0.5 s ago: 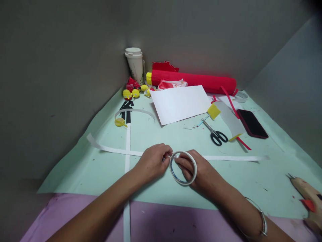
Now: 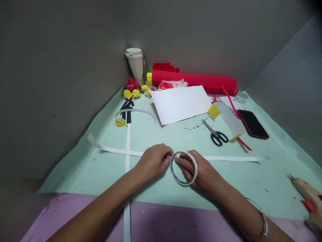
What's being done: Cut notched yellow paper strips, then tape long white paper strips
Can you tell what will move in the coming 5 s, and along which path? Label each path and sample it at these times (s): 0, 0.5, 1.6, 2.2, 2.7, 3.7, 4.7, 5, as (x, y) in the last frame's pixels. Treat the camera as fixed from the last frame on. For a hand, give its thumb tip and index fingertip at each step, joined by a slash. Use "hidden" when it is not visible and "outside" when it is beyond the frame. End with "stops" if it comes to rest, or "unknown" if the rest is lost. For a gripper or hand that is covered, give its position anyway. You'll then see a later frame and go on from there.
white tape roll: (184, 168) (184, 168) (186, 169) (190, 168) (196, 172) (205, 174) stops
left hand: (169, 158)/(172, 159) (170, 157)/(173, 161) (169, 158)/(176, 161) (175, 160)/(176, 160) stops
right hand: (184, 167)/(174, 164) (184, 167)/(173, 163) (188, 158)/(180, 156) (188, 155)/(185, 147) (191, 158)/(184, 157) (191, 158)/(190, 164) (182, 157)/(197, 166) (183, 157)/(196, 166)

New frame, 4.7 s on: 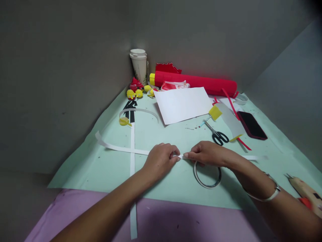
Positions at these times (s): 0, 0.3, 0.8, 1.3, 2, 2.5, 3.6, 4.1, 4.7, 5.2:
white tape roll: (207, 172) (207, 172) (203, 170) stops
left hand: (178, 158)/(179, 158) (178, 158)/(179, 158) (179, 159)/(179, 158) (178, 159)/(179, 158) (178, 159)/(179, 158) (179, 159)/(179, 158) (178, 163)/(178, 156) (188, 174)/(182, 157) (191, 180)/(182, 159) (187, 184)/(175, 160)
right hand: (185, 155)/(200, 164) (186, 156)/(198, 164) (188, 155)/(196, 162) (187, 155)/(194, 161) (190, 155)/(195, 161) (189, 156)/(196, 162) (188, 157)/(193, 162) stops

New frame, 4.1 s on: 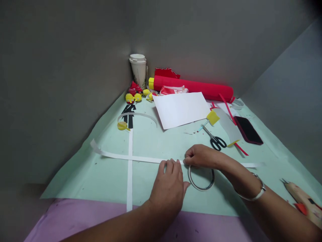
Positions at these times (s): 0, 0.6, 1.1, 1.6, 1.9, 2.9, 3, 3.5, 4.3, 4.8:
left hand: (188, 181)/(181, 163) (191, 187)/(182, 165) (186, 190)/(175, 165) (189, 185)/(180, 160) (190, 184)/(179, 160) (191, 186)/(183, 164) (191, 186)/(182, 165) (191, 186)/(184, 164) (196, 180)/(186, 168) (190, 173)/(185, 168)
right hand: (188, 162)/(192, 168) (188, 162)/(192, 167) (188, 162)/(193, 166) (186, 162)/(193, 166) (187, 162)/(192, 167) (188, 161)/(193, 168) (188, 162)/(194, 168) (188, 161)/(196, 168) (187, 157)/(193, 163) (190, 155)/(187, 152)

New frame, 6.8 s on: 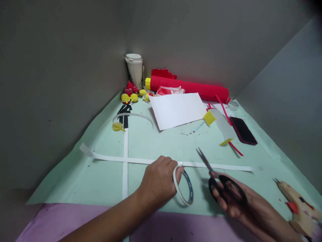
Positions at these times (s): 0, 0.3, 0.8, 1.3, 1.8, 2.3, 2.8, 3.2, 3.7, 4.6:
white tape roll: (183, 186) (181, 182) (180, 183) (179, 181) stops
black-handled scissors: (220, 181) (207, 196) (201, 191) (198, 188) (197, 189) (198, 188) (197, 185) stops
left hand: (180, 168)/(177, 173) (179, 165)/(177, 171) (179, 164)/(177, 171) (178, 162)/(177, 170) (179, 163)/(176, 171) (178, 162)/(176, 172) (179, 163)/(176, 171) (178, 163)/(176, 171) (178, 163)/(175, 172) (177, 161)/(175, 171)
right hand: (228, 185)/(213, 174) (220, 205)/(207, 197) (212, 199)/(196, 192) (207, 196)/(195, 188) (206, 199)/(194, 189) (208, 195)/(197, 188) (207, 192)/(194, 185) (208, 192)/(196, 188) (207, 192)/(192, 188) (208, 191)/(192, 188)

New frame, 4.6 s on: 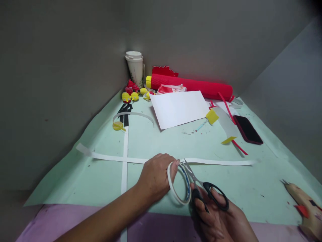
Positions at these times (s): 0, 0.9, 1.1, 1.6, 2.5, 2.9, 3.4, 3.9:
white tape roll: (179, 184) (182, 184) (182, 182) (182, 183) (183, 183) (182, 182) (170, 162) (168, 162)
black-handled scissors: (201, 188) (206, 191) (204, 187) (199, 183) (197, 183) (208, 185) (203, 197) (195, 192)
left hand: (178, 162)/(177, 171) (179, 163)/(176, 172) (178, 161)/(174, 173) (179, 161)/(175, 173) (178, 162)/(175, 173) (178, 161)/(175, 174) (165, 150)/(174, 161) (164, 148)/(173, 159)
right hand: (211, 193)/(194, 190) (218, 198)/(199, 195) (216, 194)/(200, 194) (206, 186)/(192, 184) (205, 188)/(195, 186) (213, 194)/(201, 187) (210, 213)/(198, 199) (195, 175)/(184, 167)

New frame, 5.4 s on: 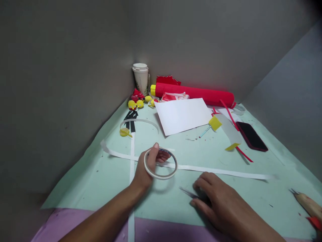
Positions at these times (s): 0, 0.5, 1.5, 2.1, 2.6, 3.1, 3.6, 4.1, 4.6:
white tape roll: (160, 163) (158, 161) (172, 180) (185, 165) (188, 172) (197, 177) (211, 178) (210, 178) (204, 176)
black-handled scissors: (199, 198) (196, 190) (205, 147) stops
left hand: (159, 144)/(169, 156) (156, 142)/(166, 154) (174, 163)/(167, 176) (179, 177)/(187, 171) (178, 162)/(177, 170) (179, 165)/(176, 171) (173, 160)/(169, 167) (170, 163)/(167, 170) (169, 163)/(167, 168)
right hand: (195, 200)/(198, 197) (202, 197)/(196, 199) (177, 174)/(176, 173) (194, 167)/(194, 170) (195, 175)/(197, 179) (193, 170)/(190, 174) (206, 171)/(199, 174) (204, 172)/(201, 179) (202, 174)/(200, 181)

